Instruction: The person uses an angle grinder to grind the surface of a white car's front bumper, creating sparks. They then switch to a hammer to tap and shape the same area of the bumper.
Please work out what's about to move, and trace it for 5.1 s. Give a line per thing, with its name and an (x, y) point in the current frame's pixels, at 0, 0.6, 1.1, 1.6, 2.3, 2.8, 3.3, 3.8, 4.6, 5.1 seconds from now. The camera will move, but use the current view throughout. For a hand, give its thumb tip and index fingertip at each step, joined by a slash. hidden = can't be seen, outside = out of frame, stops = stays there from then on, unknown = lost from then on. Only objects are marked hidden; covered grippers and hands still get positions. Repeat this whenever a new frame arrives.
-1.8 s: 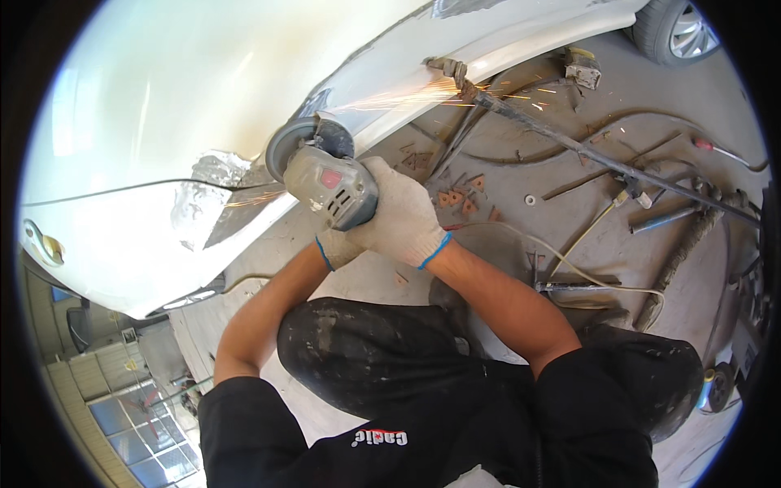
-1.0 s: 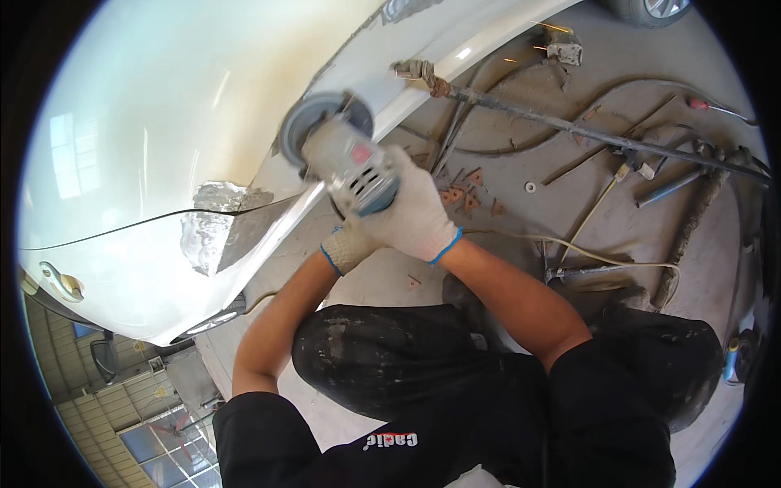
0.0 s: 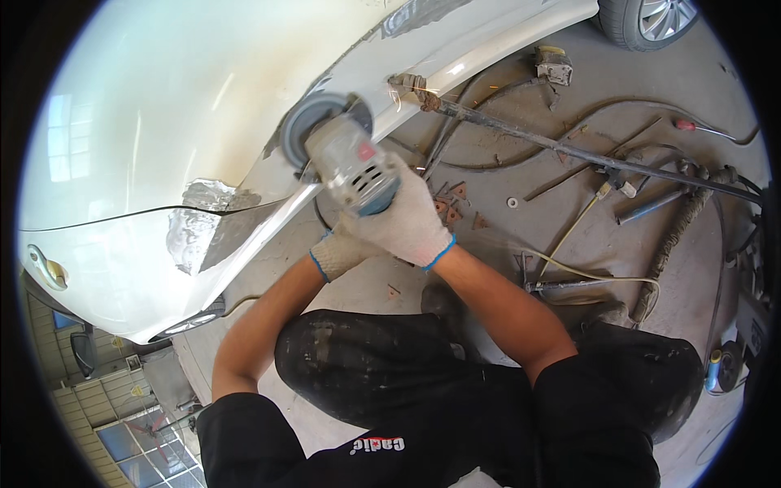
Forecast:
grey and teal angle grinder: (348, 162) (365, 140) (356, 137) (395, 125) (345, 172) (349, 163) (362, 153) (335, 180) (314, 197) (315, 197)
left hand: (401, 243)/(400, 193) (411, 242)/(408, 189) (413, 234)/(402, 189) (419, 238)/(408, 197) (407, 252)/(407, 206) (400, 250)/(399, 200) (398, 247)/(397, 201) (389, 253)/(386, 210) (364, 255)/(354, 214) (367, 273)/(353, 216)
right hand: (340, 207)/(363, 165) (342, 198)/(362, 146) (345, 189)/(351, 145) (363, 182)/(370, 142) (340, 218)/(358, 172) (334, 214)/(356, 169) (344, 212)/(362, 163) (335, 223)/(355, 180) (315, 241)/(331, 200) (320, 241)/(333, 203)

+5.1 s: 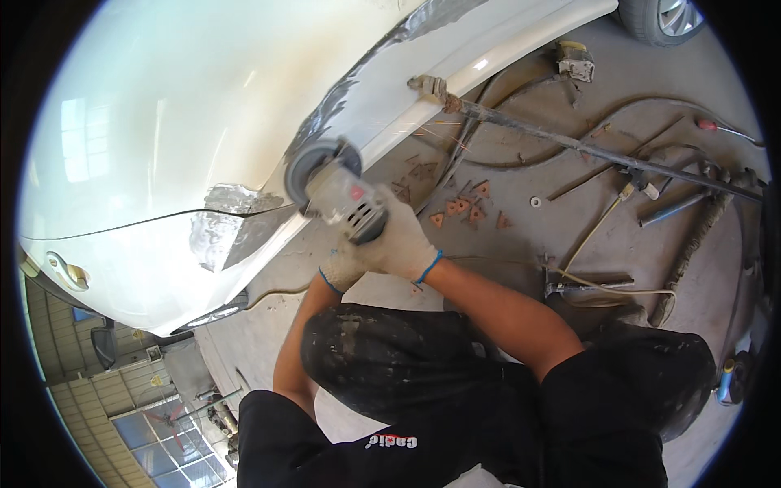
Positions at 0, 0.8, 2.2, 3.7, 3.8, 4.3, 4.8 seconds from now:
grey and teal angle grinder: (340, 198) (352, 177) (348, 182) (351, 185) (341, 192) (337, 194) (346, 192)
left hand: (392, 272)/(378, 216) (392, 242)/(381, 203) (397, 246)/(384, 199) (400, 261)/(387, 208) (399, 262)/(386, 208) (399, 264)/(386, 209) (401, 267)/(393, 215)
right hand: (345, 243)/(358, 205) (348, 228)/(365, 184) (358, 223)/(371, 181) (350, 236)/(361, 191) (348, 238)/(359, 193) (345, 240)/(357, 198) (351, 237)/(360, 193)

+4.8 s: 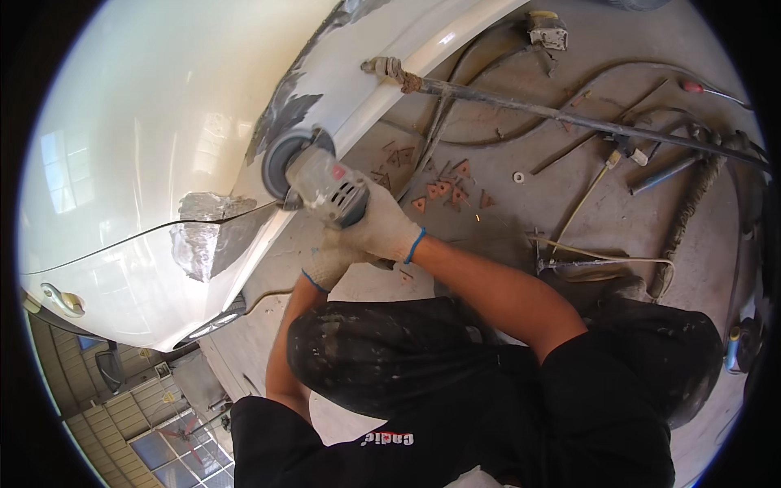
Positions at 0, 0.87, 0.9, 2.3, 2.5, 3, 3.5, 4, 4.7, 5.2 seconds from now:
grey and teal angle grinder: (322, 183) (330, 172) (323, 179) (325, 148) (331, 144) (308, 148) (307, 152) (332, 131) (322, 136) (333, 118)
left hand: (387, 254)/(374, 202) (385, 243)/(372, 198) (385, 243)/(372, 198) (381, 239)/(374, 197) (377, 241)/(373, 198) (365, 236)/(358, 196) (361, 237)/(356, 198) (370, 243)/(364, 211) (374, 236)/(364, 197) (376, 235)/(369, 199)
right hand: (328, 228)/(334, 183) (323, 221)/(337, 179) (325, 226)/(336, 184) (322, 202)/(335, 153) (324, 195)/(341, 150) (308, 194)/(326, 147) (312, 203)/(325, 145) (323, 193)/(326, 150) (321, 183)/(323, 144) (320, 183)/(328, 136)

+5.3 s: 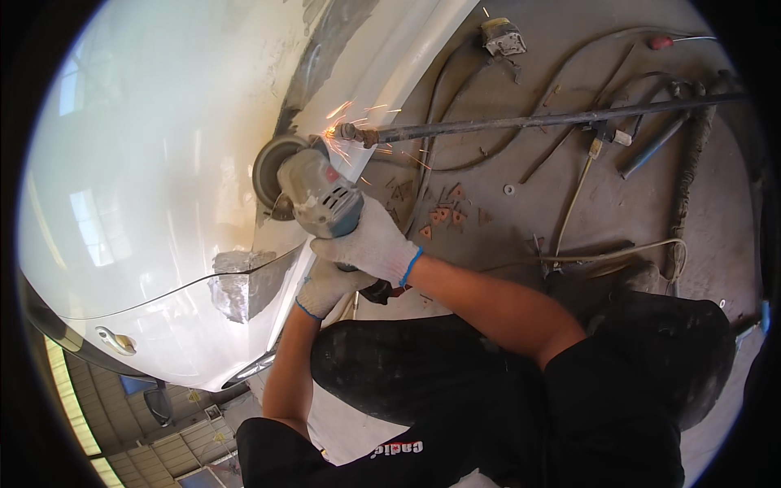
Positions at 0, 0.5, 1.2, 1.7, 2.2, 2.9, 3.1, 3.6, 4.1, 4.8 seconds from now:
grey and teal angle grinder: (315, 195) (331, 179) (330, 189) (344, 155) (337, 179) (350, 160) (347, 157) (350, 178) (338, 194) (348, 178)
left hand: (375, 270)/(367, 240) (363, 275)/(352, 241) (356, 282)/(339, 250) (360, 263)/(341, 233) (360, 275)/(346, 248) (370, 265)/(348, 227) (374, 262)/(350, 222) (379, 281)/(368, 242) (382, 276)/(369, 240) (372, 273)/(352, 233)
right hand: (315, 237)/(318, 198) (315, 237)/(312, 198) (315, 223)/(308, 194) (330, 187)/(319, 163) (321, 211)/(313, 182) (339, 189)/(323, 189) (339, 183)/(327, 176) (327, 227)/(324, 195) (329, 238)/(322, 209) (331, 214)/(323, 200)

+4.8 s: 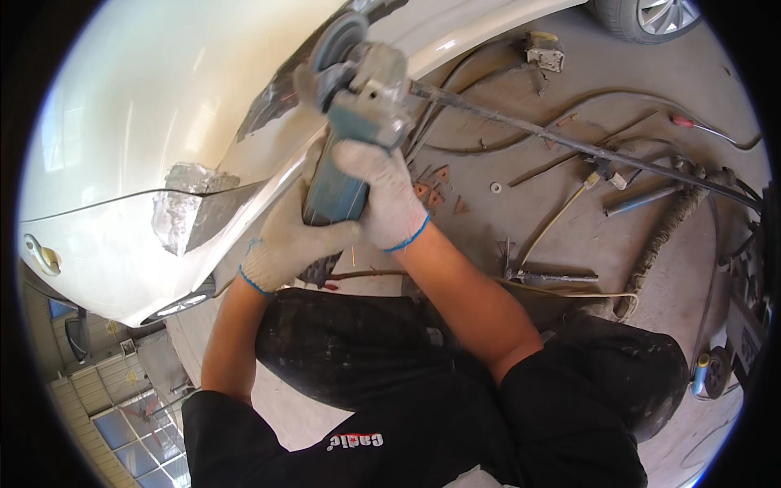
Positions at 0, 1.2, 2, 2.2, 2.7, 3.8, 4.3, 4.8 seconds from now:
grey and teal angle grinder: (361, 115) (314, 145) (330, 135) (301, 154) (342, 127) (352, 114) (339, 134) (323, 143)
left hand: (351, 231)/(335, 181) (356, 236)/(352, 196) (353, 243)/(350, 207) (347, 247)/(346, 205) (349, 234)/(345, 208) (335, 227)/(319, 190) (335, 238)/(315, 190) (344, 240)/(323, 190)
right hand: (339, 146)/(326, 129) (300, 189)/(309, 151) (303, 188)/(310, 156) (296, 197)/(306, 157) (310, 185)/(311, 151) (329, 151)/(319, 123) (316, 172)/(308, 136) (301, 187)/(302, 144)

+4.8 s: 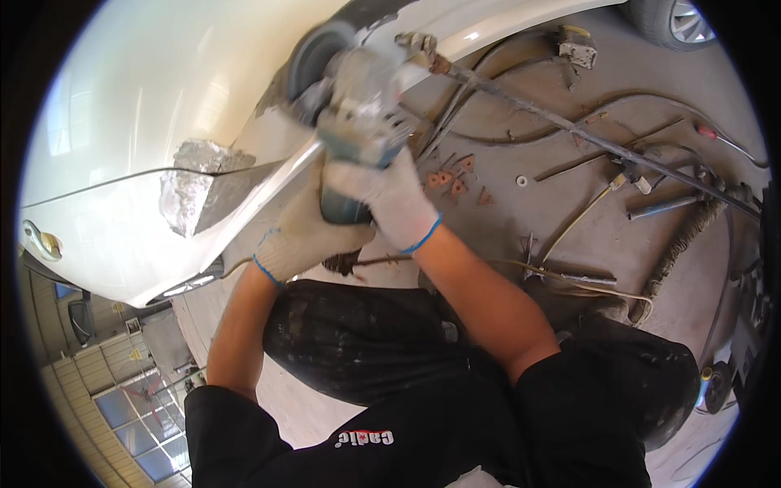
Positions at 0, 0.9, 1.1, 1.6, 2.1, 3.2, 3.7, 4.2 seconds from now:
grey and teal angle grinder: (358, 120) (388, 112) (365, 130) (387, 116) (373, 120) (362, 134) (362, 121) (381, 113)
left hand: (373, 225)/(352, 170) (401, 226)/(389, 188) (395, 232)/(386, 196) (389, 229)/(386, 201) (390, 220)/(383, 199) (378, 230)/(375, 205) (379, 229)/(371, 195) (369, 222)/(354, 180)
right hand: (332, 166)/(335, 119) (346, 166)/(355, 132) (343, 172)/(350, 140) (344, 169)/(349, 136) (344, 167)/(347, 137) (341, 176)/(344, 146) (337, 171)/(341, 131) (354, 153)/(351, 115)

